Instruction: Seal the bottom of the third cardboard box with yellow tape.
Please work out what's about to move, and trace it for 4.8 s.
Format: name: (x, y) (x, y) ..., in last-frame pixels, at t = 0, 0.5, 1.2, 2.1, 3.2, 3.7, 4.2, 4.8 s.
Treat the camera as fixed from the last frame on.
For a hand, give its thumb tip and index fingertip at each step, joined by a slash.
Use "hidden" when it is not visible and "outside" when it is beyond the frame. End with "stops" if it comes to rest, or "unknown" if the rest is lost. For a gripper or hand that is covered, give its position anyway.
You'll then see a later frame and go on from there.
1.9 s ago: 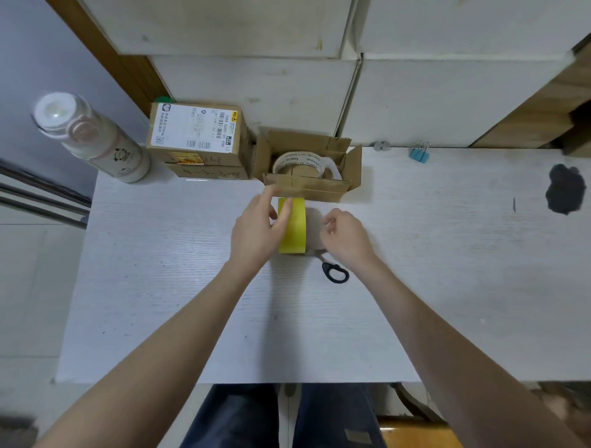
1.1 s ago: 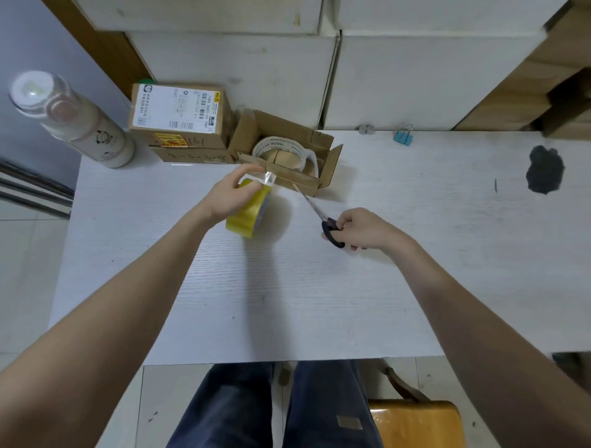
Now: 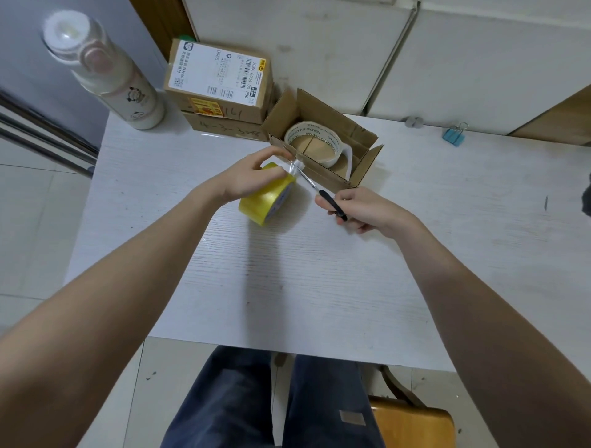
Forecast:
black-handled scissors: (321, 192) (324, 198) (329, 211) stops
small plain cardboard box: (320, 145) (322, 135) (322, 135) (329, 124) (335, 129) (343, 131) (347, 128) (345, 127)
left hand: (284, 169)/(296, 159) (285, 173)/(297, 149) (282, 188)/(266, 138) (303, 138)/(305, 130) (313, 157)/(300, 82) (317, 175)/(315, 114) (320, 149)/(316, 113) (310, 137)/(320, 69)
right hand: (312, 196)/(329, 213) (313, 203)/(337, 212) (361, 202)/(350, 202) (316, 140)/(317, 140) (368, 138)/(369, 123) (380, 125)/(398, 112) (338, 163)/(356, 140) (361, 156)/(376, 90)

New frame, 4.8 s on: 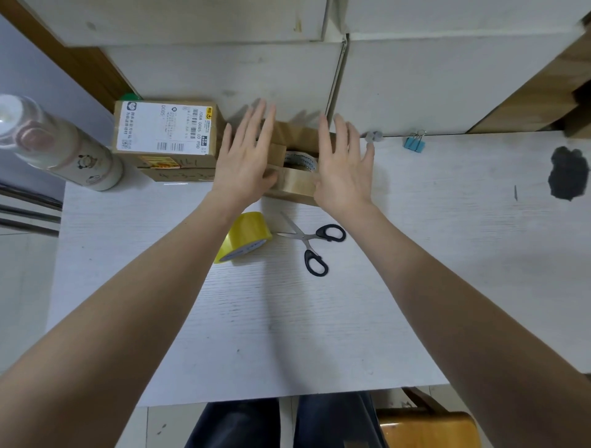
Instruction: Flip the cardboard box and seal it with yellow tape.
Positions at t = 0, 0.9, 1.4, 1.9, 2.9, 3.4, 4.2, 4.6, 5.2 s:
yellow tape roll: (245, 236) (245, 236) (245, 236) (255, 225) hidden hidden hidden (385, 16) (344, 136)
small plain cardboard box: (297, 166) (299, 171) (287, 174) (299, 177) stops
left hand: (272, 172)/(267, 107) (276, 178)/(281, 157) (258, 168)/(262, 156) (279, 240)/(254, 174) unknown
right hand: (325, 181)/(326, 118) (300, 203)/(310, 163) (322, 194)/(301, 171) (295, 214)/(297, 226) unknown

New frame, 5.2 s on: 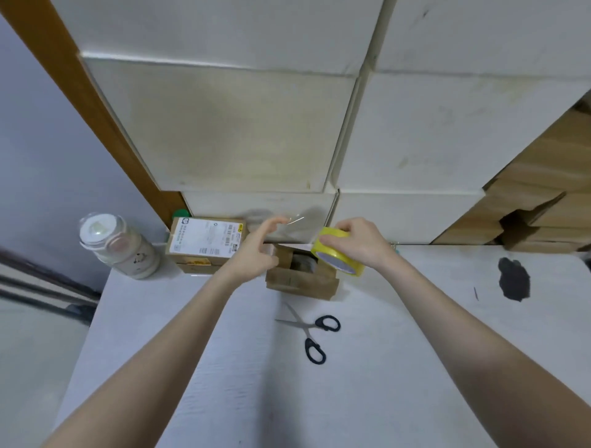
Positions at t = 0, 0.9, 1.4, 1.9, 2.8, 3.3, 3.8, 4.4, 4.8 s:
yellow tape roll: (338, 252) (321, 265) (320, 265) (312, 265) (306, 271) (303, 271) (306, 273) (309, 272) (313, 266)
small plain cardboard box: (302, 274) (300, 273) (311, 275) (309, 277) (308, 279) (308, 279) (309, 278) (313, 276) (317, 279)
left hand: (269, 260)/(292, 225) (277, 273)/(286, 246) (289, 281)/(291, 264) (278, 261)/(281, 267) (275, 272)/(281, 282) (278, 272)/(267, 280) (272, 276)/(276, 268) (304, 287)/(281, 262) (308, 291)/(286, 264)
right hand: (321, 235)/(336, 246) (307, 256)/(318, 262) (307, 261)/(317, 261) (297, 246)/(312, 255) (291, 249)/(299, 244) (291, 245)/(298, 246) (293, 245)/(299, 250) (292, 245)/(300, 250) (284, 244)/(290, 241)

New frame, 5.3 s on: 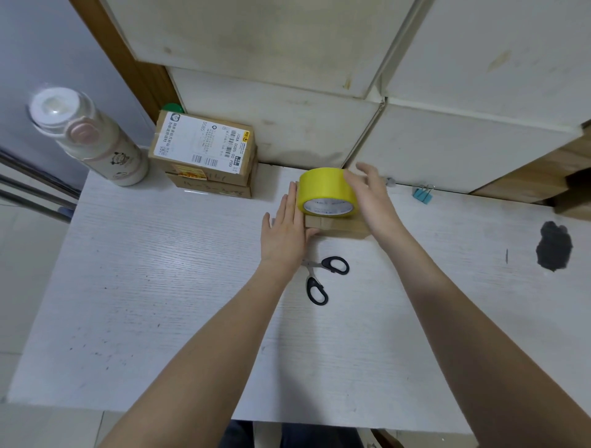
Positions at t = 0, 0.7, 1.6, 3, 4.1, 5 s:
yellow tape roll: (328, 192) (325, 194) (369, 201) (419, 240) (397, 241) (393, 230)
left hand: (316, 225)/(296, 192) (314, 225)/(294, 203) (314, 226)/(298, 187) (315, 229)/(304, 189) (332, 191)/(318, 184) (375, 204)/(370, 186)
right hand: (343, 174)/(349, 162) (352, 211)/(346, 190) (394, 206)/(369, 167) (389, 211)/(404, 215) (388, 217)/(399, 224) (386, 217)/(396, 226)

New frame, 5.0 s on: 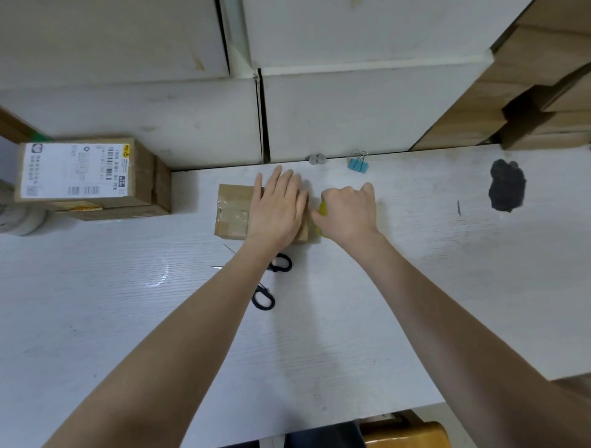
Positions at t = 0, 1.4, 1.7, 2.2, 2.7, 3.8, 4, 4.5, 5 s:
yellow tape roll: (325, 212) (341, 215) (338, 219) stops
black-handled scissors: (263, 274) (263, 274) (263, 274) (260, 277) (264, 282) (314, 268) (309, 258) (306, 249) (309, 248)
left hand: (301, 189)/(295, 169) (292, 194)/(277, 188) (282, 179)/(274, 156) (237, 256)/(252, 241) (233, 300)/(247, 279) (280, 256)/(289, 200) stops
right hand: (316, 199)/(328, 207) (319, 188)/(339, 200) (328, 176)/(334, 184) (271, 267)/(272, 259) (276, 290)/(279, 273) (307, 259)/(301, 303) (301, 246)/(296, 290) (299, 237)/(290, 279) (301, 244)/(297, 277)

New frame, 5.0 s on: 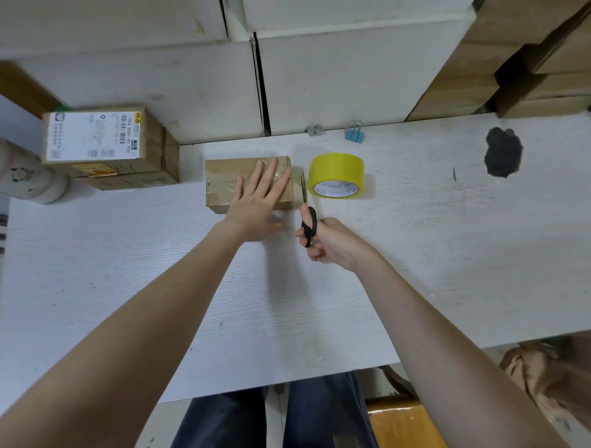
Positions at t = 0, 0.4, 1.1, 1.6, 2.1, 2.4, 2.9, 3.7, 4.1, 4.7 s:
black-handled scissors: (307, 209) (310, 209) (319, 242) (308, 237) stops
small plain cardboard box: (248, 184) (248, 184) (248, 184) (248, 184) (242, 185) (241, 185) (240, 189) (230, 194) (234, 193) (234, 196)
left hand: (283, 222)/(286, 167) (281, 221)/(286, 166) (262, 216)/(286, 166) (270, 219)/(286, 166) (256, 223)/(280, 170) (266, 215)/(281, 169) (225, 174)/(199, 158) (212, 182)/(180, 168) (189, 177)/(198, 173) (197, 174)/(188, 161)
right hand: (298, 203)/(296, 235) (299, 204)/(303, 236) (319, 259)/(332, 257) (303, 180)/(317, 138) (321, 176)/(327, 155) (319, 170)/(335, 137) (254, 162)/(271, 138) (248, 167)/(276, 148) (266, 157)/(268, 154) (256, 159)/(266, 133)

